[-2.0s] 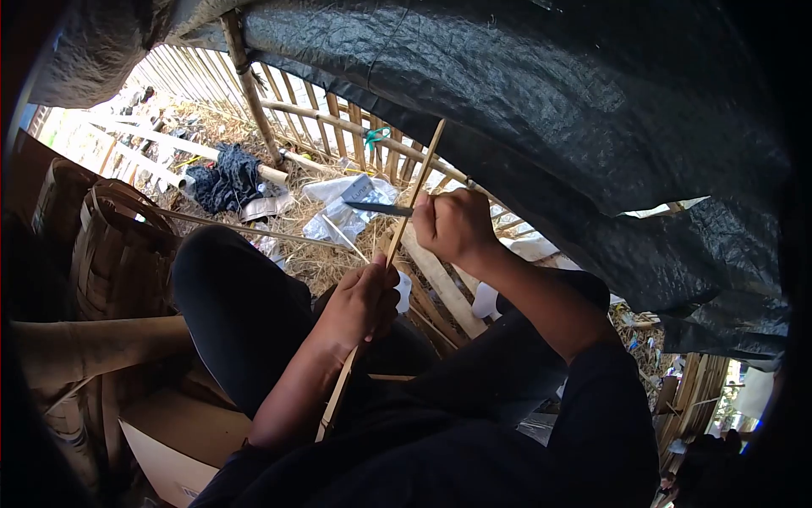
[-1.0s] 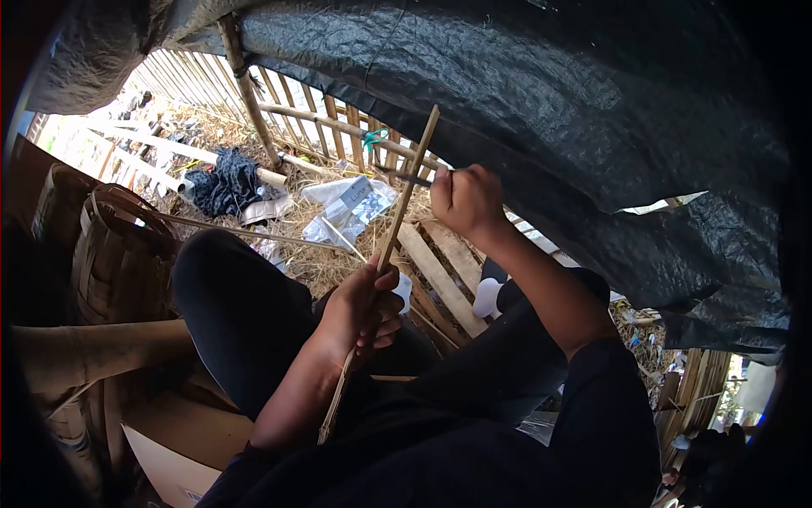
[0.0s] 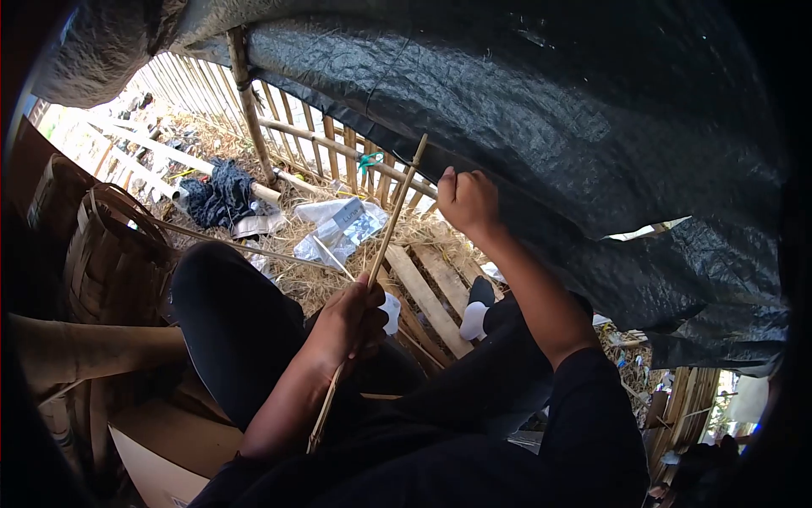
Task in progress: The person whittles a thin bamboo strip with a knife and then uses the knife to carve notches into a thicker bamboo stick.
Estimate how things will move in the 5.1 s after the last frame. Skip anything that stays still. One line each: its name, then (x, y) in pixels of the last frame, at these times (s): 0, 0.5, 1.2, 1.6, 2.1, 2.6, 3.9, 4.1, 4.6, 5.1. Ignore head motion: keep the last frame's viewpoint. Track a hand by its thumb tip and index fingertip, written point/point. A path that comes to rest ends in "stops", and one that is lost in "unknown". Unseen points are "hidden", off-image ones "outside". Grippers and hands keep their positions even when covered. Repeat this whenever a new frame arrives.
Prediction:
knife with pink handle: (434, 183) (440, 172) (426, 191) (434, 169) (428, 177) (436, 170) (408, 213) (420, 186) (423, 195) (413, 205)
left hand: (365, 268)/(368, 304) (365, 270)/(366, 308) (365, 273)/(366, 311) (364, 271)/(363, 308) (365, 271)/(365, 311) (368, 274)/(369, 314) (368, 266)/(372, 299) (372, 262)/(380, 297) (379, 266)/(377, 298) (381, 266)/(377, 297)
right hand: (448, 168)/(453, 195) (451, 161)/(455, 188) (437, 173)/(441, 190) (455, 155)/(454, 176) (442, 164)/(445, 180) (451, 148)/(455, 170) (419, 195)/(430, 223) (435, 176)/(443, 203) (435, 180)/(445, 205) (424, 190)/(435, 212)

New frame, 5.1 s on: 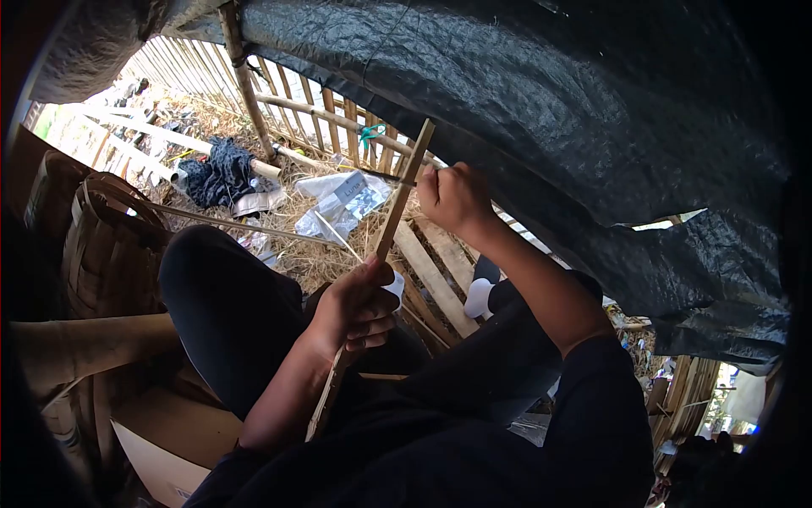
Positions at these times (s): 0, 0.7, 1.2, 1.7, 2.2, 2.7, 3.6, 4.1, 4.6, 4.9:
thin bamboo strip: (373, 271) (368, 272) (373, 274) (376, 270) (371, 272) (364, 280) (362, 271) (361, 275) stops
knife with pink handle: (412, 183) (421, 161) (432, 151) (447, 129) (430, 135) (418, 144) (423, 140) (414, 154) (400, 178) (410, 167)
left hand: (375, 251)/(371, 285) (362, 257)/(373, 285) (367, 261)/(376, 290) (368, 260)/(373, 291) (367, 258)/(372, 294) (366, 265)/(376, 293) (357, 259)/(370, 288) (356, 260)/(368, 289) (355, 263)/(369, 290) (359, 270)/(372, 294)
right hand: (424, 167)/(436, 190) (433, 152)/(447, 179) (443, 135)/(452, 162) (461, 121)/(469, 150) (437, 139)/(444, 162) (423, 142)/(441, 174) (428, 138)/(446, 174) (420, 152)/(436, 185) (405, 179)/(429, 210) (415, 165)/(421, 193)

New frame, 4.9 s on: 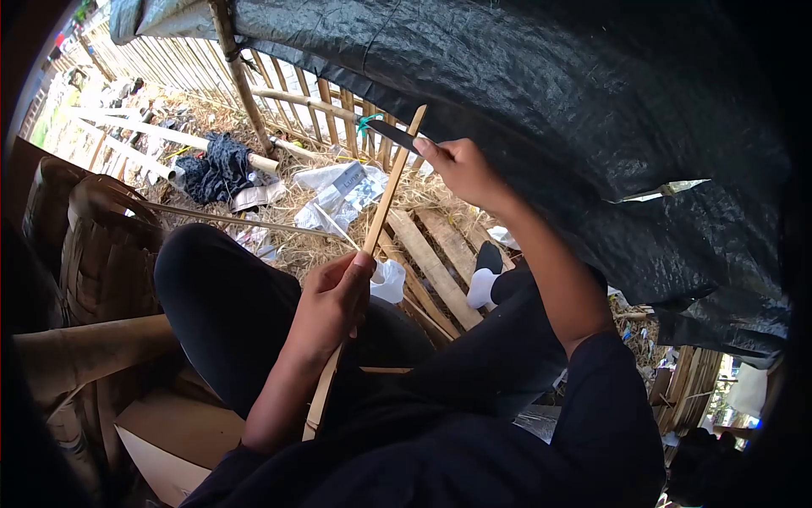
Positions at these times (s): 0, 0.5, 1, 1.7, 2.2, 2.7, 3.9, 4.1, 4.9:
thin bamboo strip: (363, 260) (364, 260) (365, 243) (363, 243) (368, 239) (370, 232) (364, 236) (363, 239) (397, 250)
knife with pink handle: (411, 144) (413, 136) (398, 139) (406, 135) (404, 134) (403, 138) (401, 140) (377, 173) (452, 133)
left hand: (361, 249)/(375, 276) (362, 249)/(373, 282) (363, 230)/(377, 263) (358, 229)/(376, 261) (364, 222)/(380, 254) (362, 215)/(382, 246) (357, 225)/(377, 249) (357, 224)/(377, 247) (416, 232)/(420, 252)
right hand: (416, 140)/(423, 170) (415, 138)/(429, 173) (402, 139)/(427, 171) (411, 138)/(433, 174) (408, 137)/(432, 170) (407, 137)/(437, 176) (408, 144)/(429, 179) (389, 174)/(421, 206) (442, 148)/(448, 168)

